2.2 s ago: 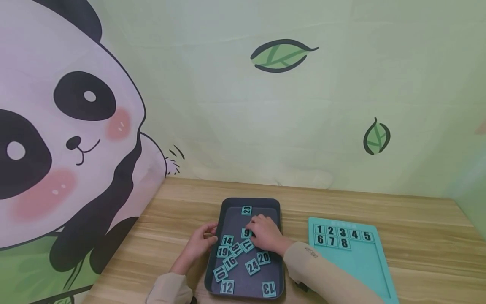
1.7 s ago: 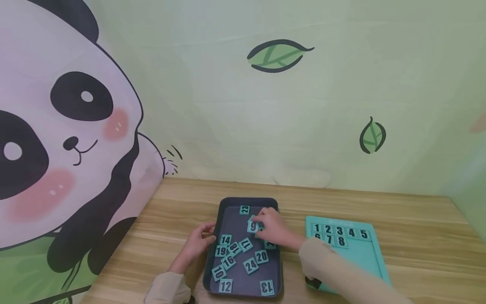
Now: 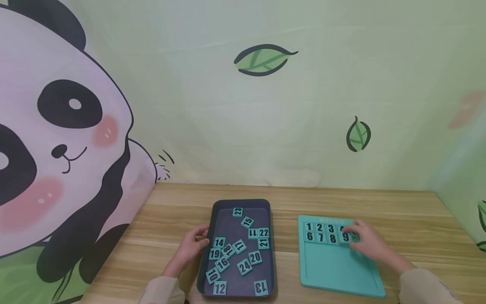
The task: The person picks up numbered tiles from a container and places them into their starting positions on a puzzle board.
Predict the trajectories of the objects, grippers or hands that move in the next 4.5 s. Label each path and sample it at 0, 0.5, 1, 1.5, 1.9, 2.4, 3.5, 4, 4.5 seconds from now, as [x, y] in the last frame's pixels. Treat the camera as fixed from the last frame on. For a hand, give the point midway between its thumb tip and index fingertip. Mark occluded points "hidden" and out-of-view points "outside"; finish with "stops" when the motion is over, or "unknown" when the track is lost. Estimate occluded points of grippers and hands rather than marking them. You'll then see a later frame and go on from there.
right hand: [334, 230] [335, 234] [321, 224] [294, 226] [272, 234] [251, 245] [214, 271] [219, 261] [213, 263]

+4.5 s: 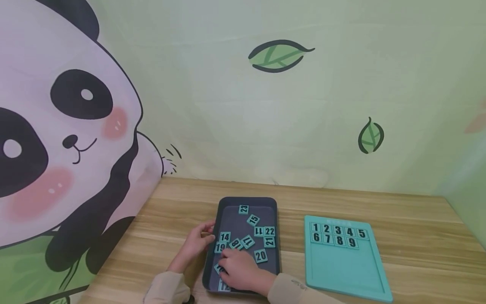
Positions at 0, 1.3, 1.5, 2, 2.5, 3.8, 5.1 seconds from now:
teal number 10 tile: [220, 269] [227, 267] [236, 269] [272, 260] [308, 249] [365, 243] hidden
right hand: [218, 260] [227, 257] [236, 259] [269, 250] [302, 241] [353, 235] [327, 223]

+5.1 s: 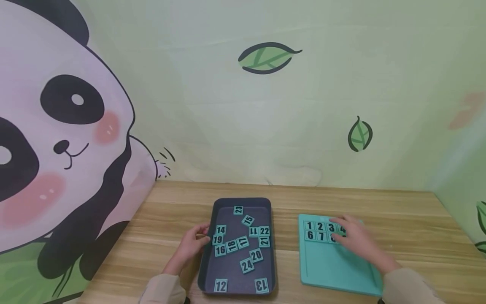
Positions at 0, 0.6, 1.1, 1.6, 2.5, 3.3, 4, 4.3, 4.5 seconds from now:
teal number 11 tile: [254, 231] [254, 231] [254, 231] [254, 231] [251, 236] [251, 239] [262, 232] [285, 233] [296, 235]
right hand: [321, 220] [287, 222] [259, 224] [251, 225] [246, 229] [245, 232] [257, 226] [278, 227] [289, 229]

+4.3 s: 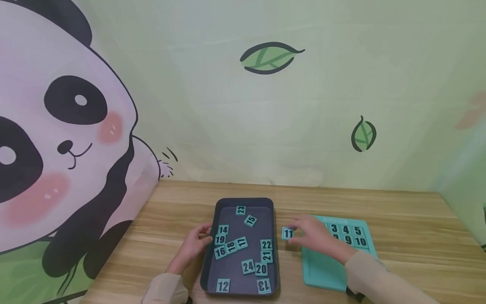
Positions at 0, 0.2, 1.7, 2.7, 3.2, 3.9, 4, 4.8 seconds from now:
teal number 11 tile: [288, 233] [299, 235] hidden [314, 247] stops
teal number 12 tile: [223, 286] [223, 286] [223, 286] [223, 286] [223, 285] [227, 279] [227, 279] [261, 259]
right hand: [280, 228] [291, 229] [287, 230] [231, 259] [221, 274] [224, 270] [224, 269] [257, 250]

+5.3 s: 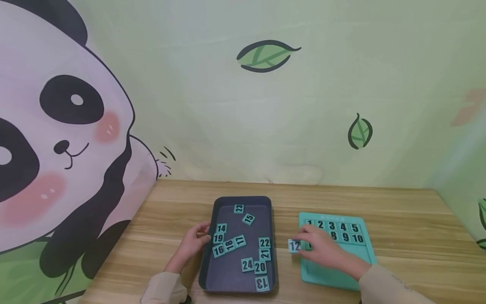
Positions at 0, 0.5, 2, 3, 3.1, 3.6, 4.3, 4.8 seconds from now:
teal number 12 tile: [295, 245] [320, 246] stops
teal number 13 tile: [262, 284] [262, 284] [262, 284] [262, 284] [262, 284] [262, 283] [251, 282] [250, 283]
right hand: [287, 238] [309, 238] [292, 219] [255, 252] [254, 258] [255, 271] [245, 268] [247, 270]

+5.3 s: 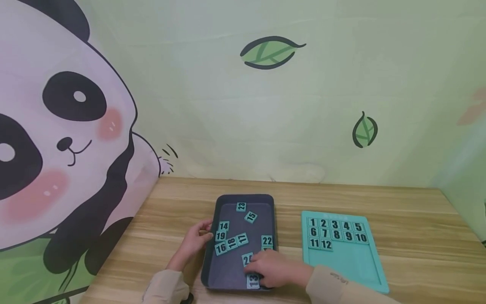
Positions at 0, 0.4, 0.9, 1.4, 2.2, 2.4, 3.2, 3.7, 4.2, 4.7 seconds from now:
teal number 13 tile: [253, 281] [249, 280] [264, 260] [298, 244] [338, 243] [339, 246] hidden hidden [339, 246] [339, 246]
right hand: [248, 267] [246, 268] [259, 249] [290, 237] [327, 235] [328, 238] [310, 226] [275, 219] [244, 213] [227, 208]

